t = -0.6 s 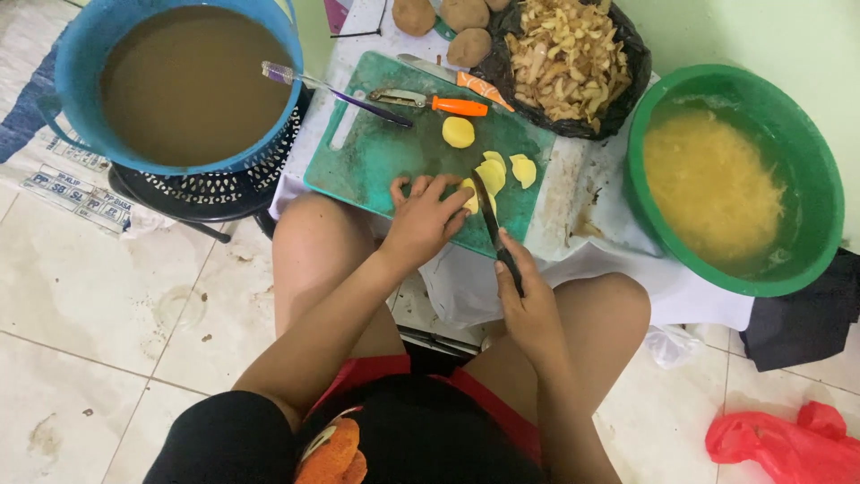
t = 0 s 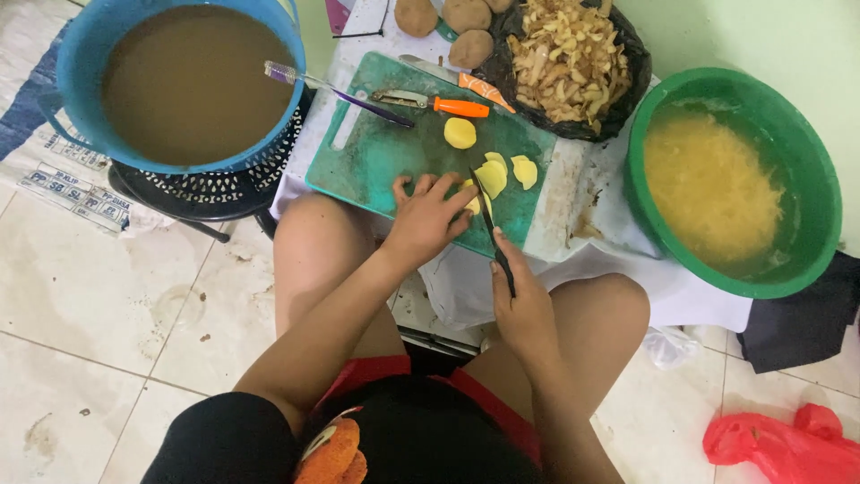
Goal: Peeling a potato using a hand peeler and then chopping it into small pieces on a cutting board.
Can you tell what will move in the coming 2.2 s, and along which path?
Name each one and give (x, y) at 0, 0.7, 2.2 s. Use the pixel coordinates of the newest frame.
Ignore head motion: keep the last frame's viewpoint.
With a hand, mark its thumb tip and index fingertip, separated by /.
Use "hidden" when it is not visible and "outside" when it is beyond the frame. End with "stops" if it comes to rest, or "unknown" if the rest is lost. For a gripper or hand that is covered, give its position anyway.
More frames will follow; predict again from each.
black-handled kitchen knife: (493, 234) (494, 251) (498, 261)
right hand: (498, 266)/(497, 233) (499, 279)/(500, 248) (503, 293)/(505, 255)

